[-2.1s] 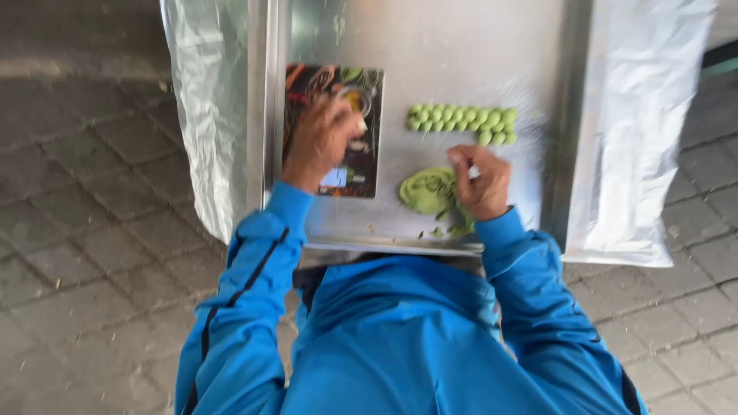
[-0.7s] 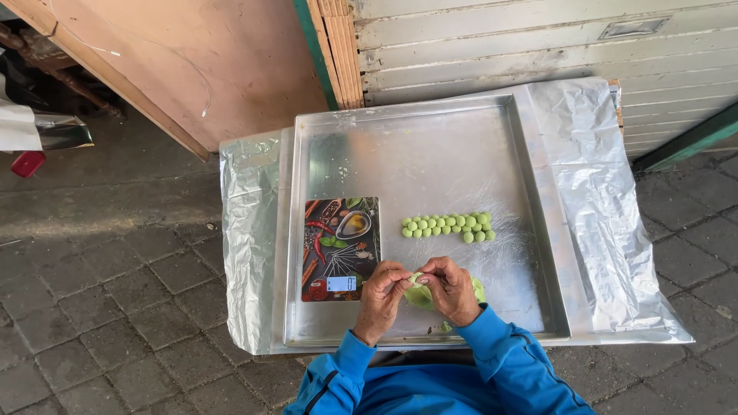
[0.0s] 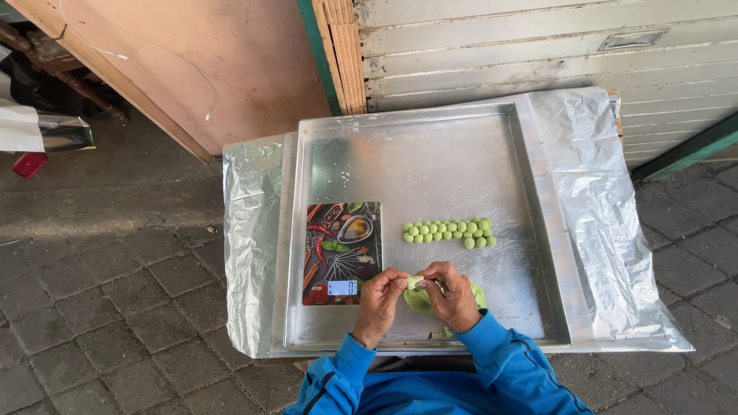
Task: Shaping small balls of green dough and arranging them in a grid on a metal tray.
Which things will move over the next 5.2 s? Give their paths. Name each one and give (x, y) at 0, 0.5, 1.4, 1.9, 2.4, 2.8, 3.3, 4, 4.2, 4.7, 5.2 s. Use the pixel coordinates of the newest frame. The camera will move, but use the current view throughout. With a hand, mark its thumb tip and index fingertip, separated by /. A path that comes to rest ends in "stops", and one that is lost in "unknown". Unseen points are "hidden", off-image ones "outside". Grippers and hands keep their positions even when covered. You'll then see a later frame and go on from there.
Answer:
left hand: (403, 280)/(409, 280) (406, 280)/(412, 275) (407, 288)/(417, 298) (416, 291)/(416, 280) (408, 290)/(412, 305) (408, 285)/(412, 296) (409, 287)/(412, 288) (413, 286)/(411, 281) (408, 285)/(408, 279) (408, 284)/(411, 282) (410, 282)/(411, 276)
right hand: (418, 281)/(422, 274) (413, 281)/(414, 281) (421, 290)/(424, 277) (419, 291)/(419, 287) (414, 300)/(417, 286) (412, 292)/(408, 284) (416, 289)/(421, 276) (424, 280)/(422, 277) (412, 293)/(416, 280) (417, 285)/(416, 280) (416, 281)/(419, 276)

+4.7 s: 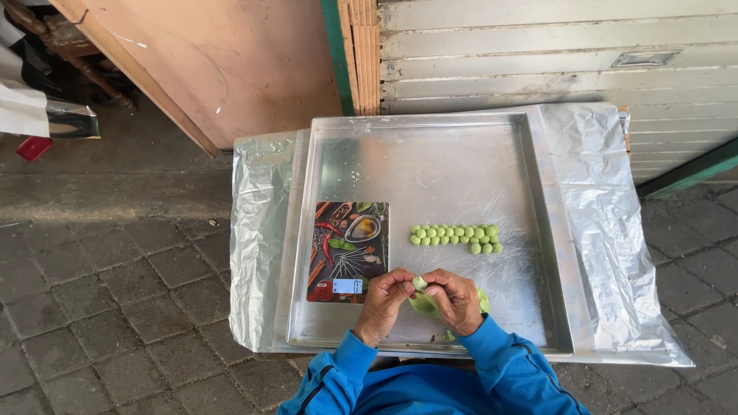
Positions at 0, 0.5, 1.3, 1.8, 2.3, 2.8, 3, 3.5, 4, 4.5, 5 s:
left hand: (415, 282)/(418, 281) (417, 281)/(418, 274) (416, 283)/(417, 274) (411, 285)/(425, 287) (417, 288)/(422, 286) (414, 283)/(417, 295) (414, 283)/(420, 292) (412, 283)/(429, 286) (421, 290)/(414, 296) (417, 288)/(415, 277) (420, 291)/(425, 281)
right hand: (424, 284)/(423, 279) (423, 280)/(426, 275) (426, 276)/(419, 277) (422, 293)/(422, 293) (425, 292)/(428, 285) (413, 304)/(415, 275) (431, 278)/(415, 273) (425, 290)/(417, 279) (427, 289)/(417, 280) (423, 290)/(417, 276) (432, 283)/(437, 276)

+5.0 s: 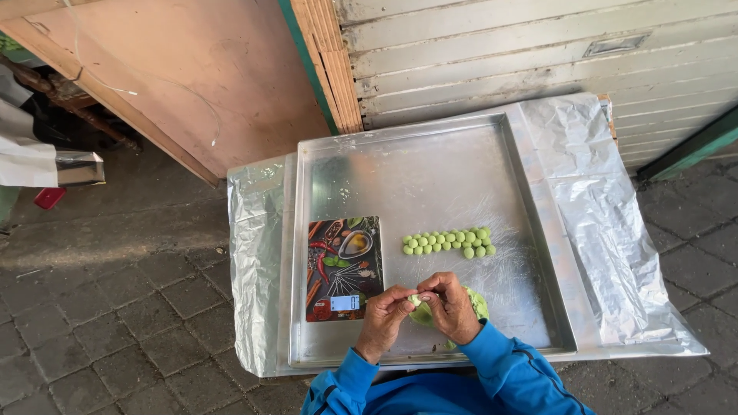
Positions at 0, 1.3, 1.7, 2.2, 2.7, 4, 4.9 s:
right hand: (423, 295)/(427, 287) (417, 297)/(412, 298) (418, 293)/(411, 283) (411, 312)/(419, 298) (415, 307)/(413, 306) (414, 298)/(413, 296) (413, 302)/(410, 294)

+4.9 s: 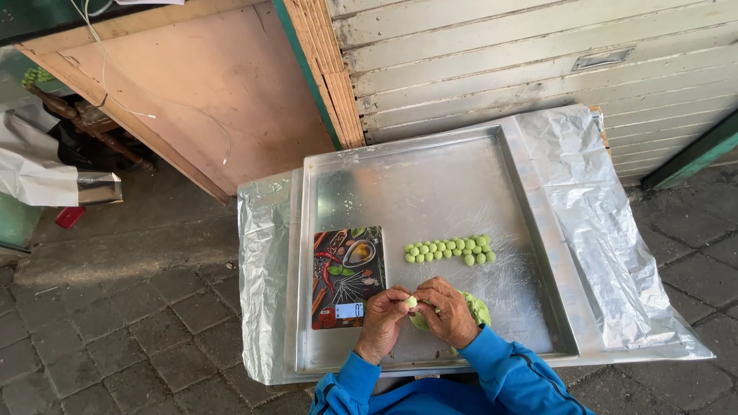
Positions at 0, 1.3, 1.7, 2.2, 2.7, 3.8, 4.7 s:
left hand: (406, 306)/(408, 299) (406, 302)/(413, 294) (407, 301)/(408, 293) (408, 308)/(409, 307) (407, 301)/(405, 305) (399, 292)/(405, 292) (400, 298)/(402, 292)

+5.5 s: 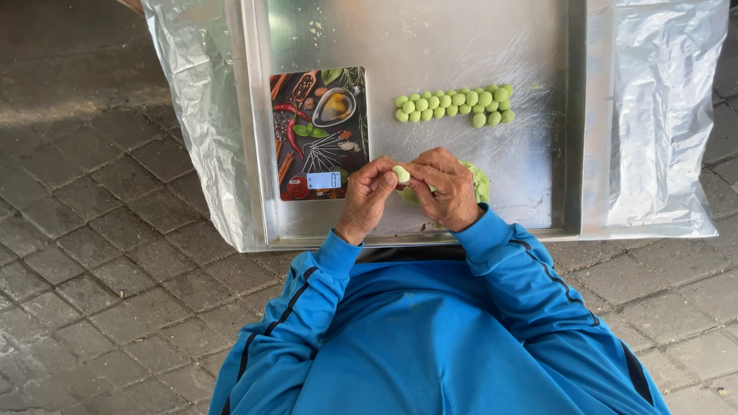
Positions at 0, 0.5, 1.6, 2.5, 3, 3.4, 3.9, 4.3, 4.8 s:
left hand: (394, 171)/(405, 181) (386, 175)/(399, 188) (391, 181)/(394, 180) (388, 176)/(402, 176) (395, 179)/(405, 163) (395, 179)/(403, 176) (395, 182)/(397, 168) (394, 181)/(397, 174) (384, 172)/(389, 167)
right hand: (404, 175)/(401, 166) (396, 184)/(401, 178) (396, 187)/(401, 177) (406, 177)/(400, 169) (407, 176)/(404, 174) (400, 180)/(400, 179) (400, 179)/(397, 175) (391, 189)/(394, 177) (394, 184)/(401, 173)

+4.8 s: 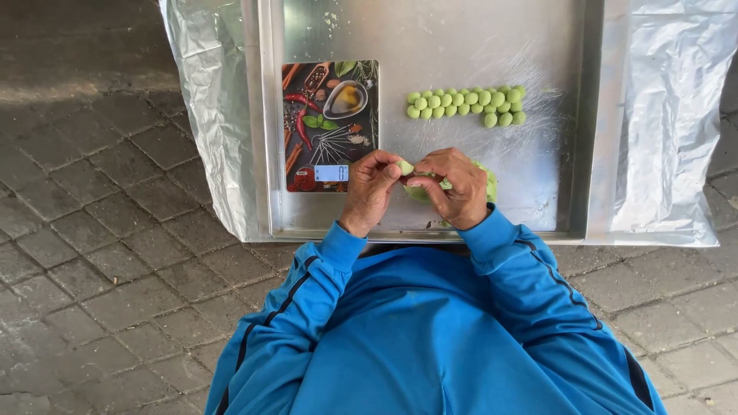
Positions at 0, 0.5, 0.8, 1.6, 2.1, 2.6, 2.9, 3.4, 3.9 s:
small green dough ball: (405, 167) (409, 172) (407, 183) (406, 175) stops
left hand: (397, 167)/(402, 162) (404, 171)/(409, 161) (402, 173)/(408, 180) (397, 167)/(404, 173) (408, 178)/(409, 170) (407, 171)/(414, 167) (412, 177)/(416, 161) (399, 168)/(403, 158) (403, 170)/(415, 163)
right hand: (408, 179)/(415, 168) (411, 173)/(415, 168) (402, 193)/(405, 174) (398, 189)/(403, 174) (412, 172)/(412, 170) (415, 176)/(409, 161) (415, 177)/(414, 167) (407, 181)/(410, 168) (413, 172)/(416, 165)

